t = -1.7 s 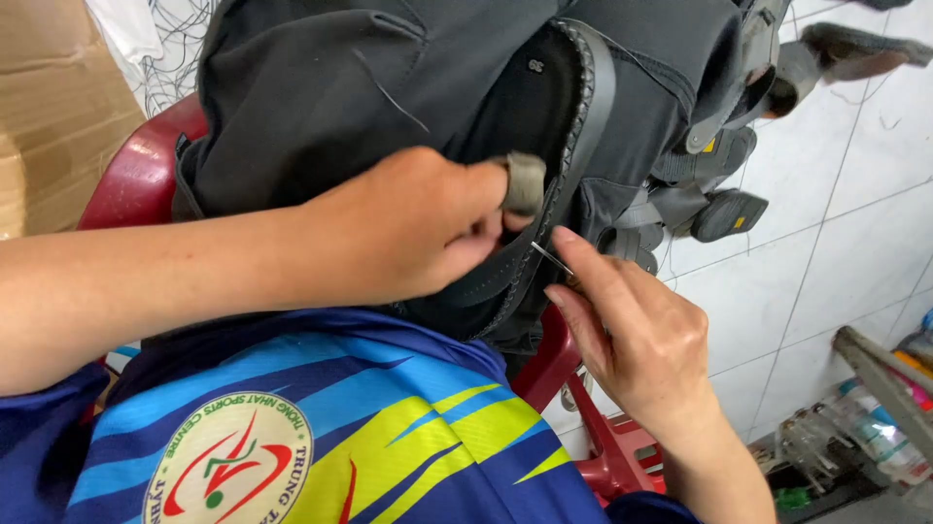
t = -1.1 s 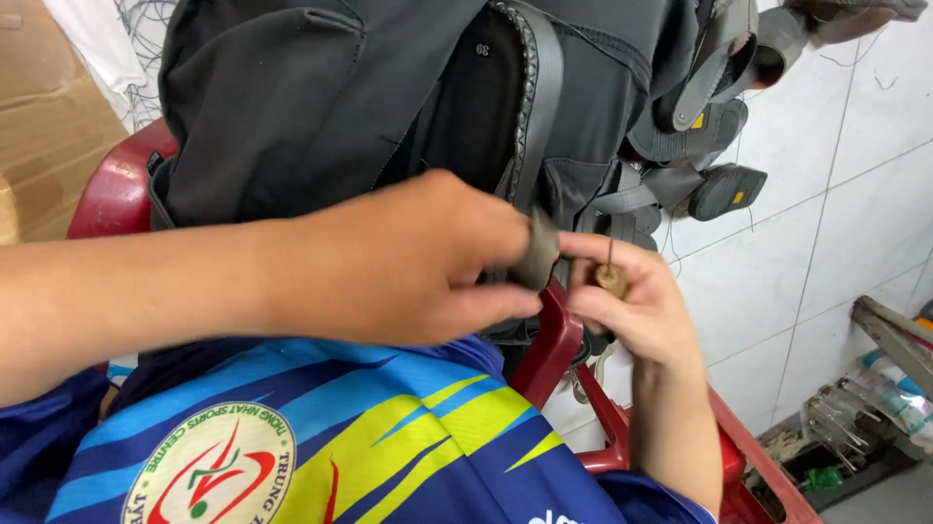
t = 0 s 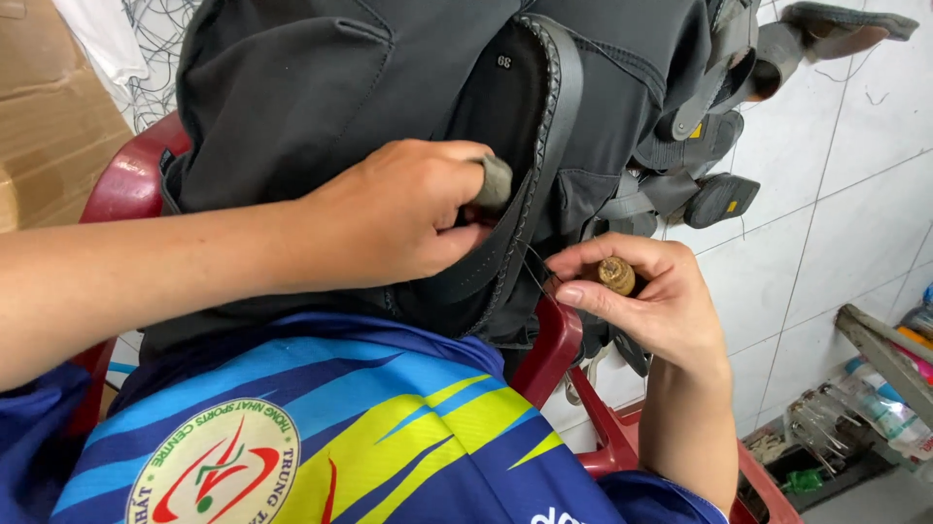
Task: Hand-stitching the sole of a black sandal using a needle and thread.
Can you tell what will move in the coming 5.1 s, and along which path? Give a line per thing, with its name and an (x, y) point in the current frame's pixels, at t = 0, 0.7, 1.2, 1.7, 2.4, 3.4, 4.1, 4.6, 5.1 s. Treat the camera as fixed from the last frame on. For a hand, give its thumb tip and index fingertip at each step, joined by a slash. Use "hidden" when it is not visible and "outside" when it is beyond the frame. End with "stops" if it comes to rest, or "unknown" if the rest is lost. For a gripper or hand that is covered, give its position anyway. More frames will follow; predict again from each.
wooden-handled stitching awl: (617, 274) (617, 274) (625, 282) (630, 249) (603, 250) (563, 248) (583, 268) (596, 281) (619, 246)
black sandal: (503, 175) (506, 178) (498, 179) (498, 179) (494, 164) (500, 178) (531, 66) (531, 66) (485, 158)
thin dark thread: (536, 265) (535, 254) (540, 262) (531, 236) (441, 120) hidden (601, 217) (544, 207) (494, 199)
left hand: (485, 226)/(438, 225) (483, 202)/(441, 207) (419, 270)/(372, 259) (546, 8)/(522, 6) (483, 294)/(493, 292) (455, 192)/(413, 220) (571, 184)/(532, 189) (519, 316)/(484, 339) (443, 365)/(427, 364)
right hand: (560, 295)/(557, 268) (565, 296)/(554, 270) (562, 302)/(554, 286) (562, 247)/(556, 235) (577, 270)/(547, 209) (550, 262)/(551, 221) (682, 241)/(637, 208) (543, 298)/(524, 265) (565, 252)/(557, 237)

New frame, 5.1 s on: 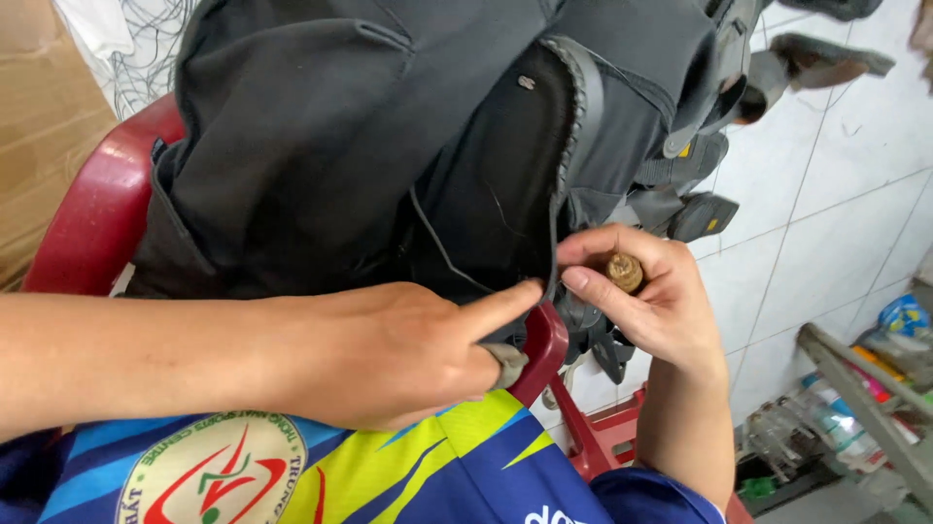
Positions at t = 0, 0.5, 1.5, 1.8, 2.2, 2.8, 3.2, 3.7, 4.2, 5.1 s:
wooden-handled stitching awl: (624, 271) (637, 279) (627, 273) (561, 269) (594, 282) (561, 267) (597, 284) (639, 304) (636, 295) (630, 276)
black sandal: (507, 182) (507, 177) (509, 190) (524, 178) (516, 165) (519, 189) (537, 171) (537, 171) (537, 171) (522, 189)
thin dark thread: (503, 215) (541, 266) (568, 253) (444, 85) (444, 85) (520, 199) (562, 261) hidden hidden (551, 263)
left hand: (448, 383)/(431, 383) (502, 210)/(440, 226) (522, 73)/(480, 69) (511, 280)/(448, 267) (530, 259)/(509, 261) (489, 272)/(488, 268) (489, 219)/(508, 197) (581, 328)/(544, 313) (516, 331)/(468, 342) (492, 231)/(477, 224)
right hand: (570, 273)/(562, 257) (575, 277)/(569, 248) (584, 292)/(591, 223) (578, 296)/(556, 241) (592, 307)/(551, 242) (561, 278)/(564, 263) (607, 310)/(588, 251) (576, 317)/(581, 307) (625, 291)/(623, 273) (567, 290)/(560, 262)

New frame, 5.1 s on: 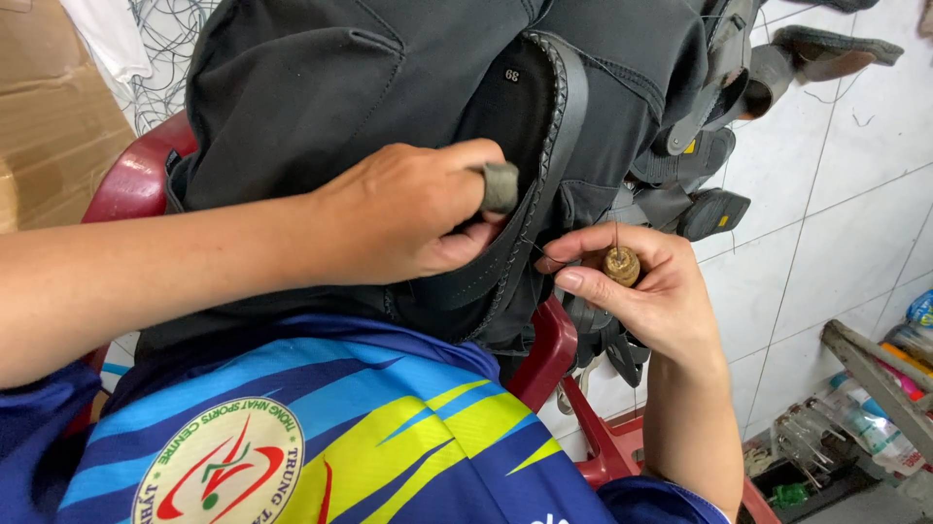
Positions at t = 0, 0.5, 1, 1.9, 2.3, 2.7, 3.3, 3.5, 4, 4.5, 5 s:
wooden-handled stitching awl: (621, 263) (630, 254) (593, 243) (566, 246) (555, 247) (557, 247) (547, 245) (577, 251) (648, 266) (649, 255) (625, 253)
black sandal: (510, 182) (484, 217) (484, 217) (485, 165) (492, 171) (485, 144) (508, 165) (504, 199) (504, 199) (495, 176) (498, 174)
thin dark thread: (542, 253) (542, 247) (475, 141) (438, 105) (438, 105) (420, 68) (532, 192) (563, 227) (531, 223) (504, 220) (540, 245)
left hand: (483, 225)/(468, 218) (579, 91)/(604, 107) (465, 114)/(444, 80) (503, 299)/(503, 299) (510, 299)/(516, 298) (487, 193)/(444, 218) (488, 234)/(488, 222) (522, 198)/(486, 204) (521, 299)/(507, 315) (450, 374)/(433, 371) (486, 246)/(447, 218)
right hand: (559, 279)/(553, 254) (557, 266)/(556, 251) (598, 275)/(588, 215) (565, 259)/(541, 208) (555, 254)/(543, 224) (543, 263)/(545, 222) (553, 259)/(546, 215) (655, 249)/(618, 211) (571, 283)/(563, 244) (601, 248)/(600, 231) (565, 249)/(557, 244)

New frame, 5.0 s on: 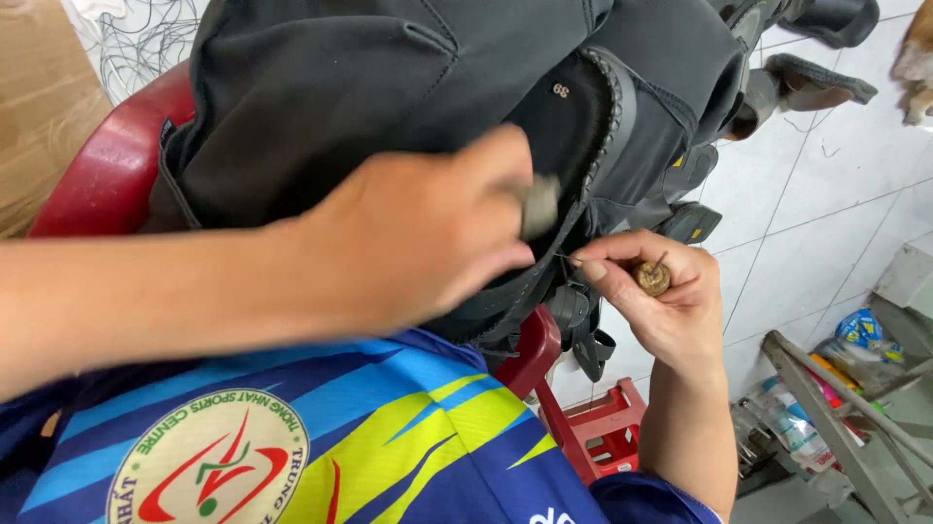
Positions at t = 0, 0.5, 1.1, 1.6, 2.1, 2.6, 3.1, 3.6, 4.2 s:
wooden-handled stitching awl: (652, 277) (660, 268) (652, 269) (628, 288) (561, 255) (587, 271) (629, 308) (667, 293) (719, 304)
black sandal: (547, 182) (547, 182) (547, 182) (540, 179) (547, 199) (560, 184) (532, 294) (532, 294) (546, 209)
thin dark thread: (566, 259) (565, 256) (584, 259) (488, 123) (464, 76) (532, 187) (584, 273) hidden hidden
left hand: (521, 259)/(485, 227) (521, 266)/(479, 283) (570, 127)/(521, 85) (535, 297)/(497, 285) (564, 231)/(494, 232) (535, 233)/(531, 218) (569, 250)/(591, 218) (544, 308)/(516, 328) (533, 227)/(510, 219)
right hand: (590, 266)/(582, 259) (589, 264)/(589, 259) (641, 297)/(644, 230) (613, 298)/(578, 238) (571, 283)/(573, 242) (576, 279)/(590, 234) (634, 323)/(616, 272) (604, 280)/(605, 242) (638, 287)/(661, 261)

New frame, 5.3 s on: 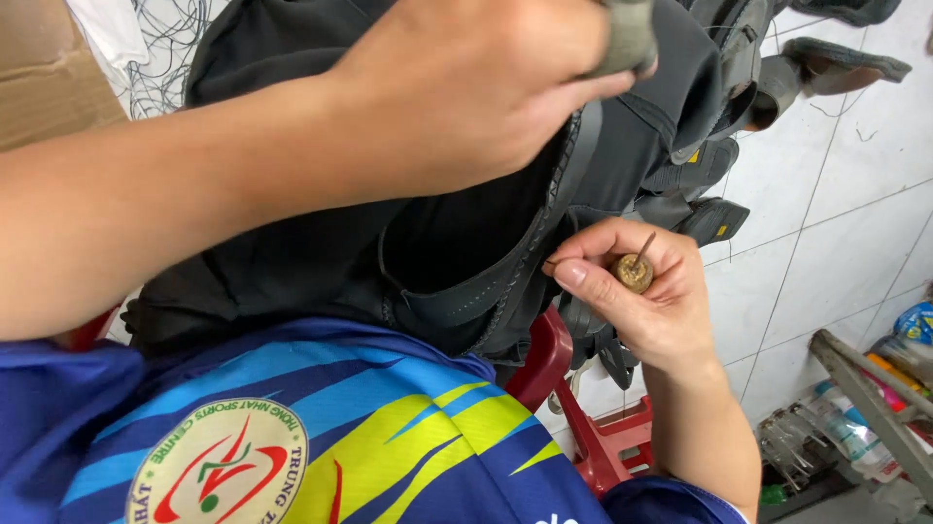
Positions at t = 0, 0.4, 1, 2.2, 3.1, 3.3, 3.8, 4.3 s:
wooden-handled stitching awl: (633, 271) (586, 259) hidden (565, 254) (575, 271) (554, 251) (628, 299) (752, 269)
black sandal: (488, 218) (488, 218) (505, 178) (504, 182) (508, 207) (515, 203) (537, 164) (515, 195)
thin dark thread: (545, 262) (511, 215) (449, 131) (449, 131) (488, 245) (515, 234) (570, 302) (480, 220)
right hand: (561, 264)/(559, 261) (607, 291)/(591, 240) (581, 277)/(552, 223) (555, 258)/(541, 234) (552, 271)/(562, 232) (587, 276)/(566, 231) (576, 306)/(578, 286) (690, 256)/(682, 232)

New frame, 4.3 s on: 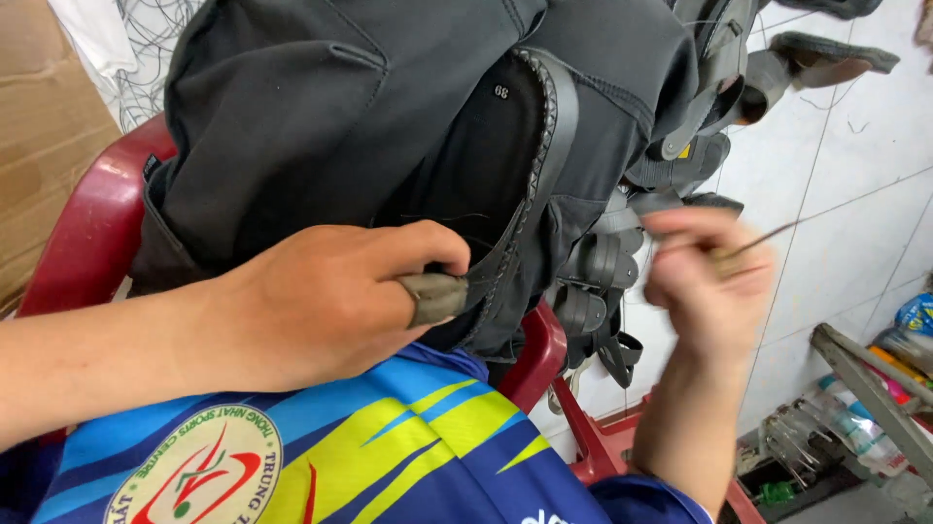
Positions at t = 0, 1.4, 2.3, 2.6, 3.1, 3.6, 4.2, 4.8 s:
wooden-handled stitching awl: (729, 259) (609, 259) (521, 235) (515, 236) (514, 235) (528, 249) (608, 281) (771, 249)
black sandal: (488, 189) (491, 186) (491, 186) (482, 183) (483, 201) (502, 180) (502, 154) (492, 204)
thin dark thread: (459, 218) (525, 256) (396, 93) (396, 93) hidden hidden hidden (625, 237)
left hand: (435, 315)/(410, 298) (435, 242)/(424, 249) (486, 256)/(406, 211) (487, 300)/(441, 291) (464, 186)/(422, 203) (482, 252)/(472, 229) (535, 307)/(503, 301) (498, 208)/(439, 215)
right hand: (667, 248)/(659, 225) (545, 261)/(546, 255) (569, 274)/(540, 225) (568, 283)/(531, 221) (531, 270)/(520, 224) (550, 280)/(541, 231) (586, 300)/(567, 262) (713, 207)/(710, 195)

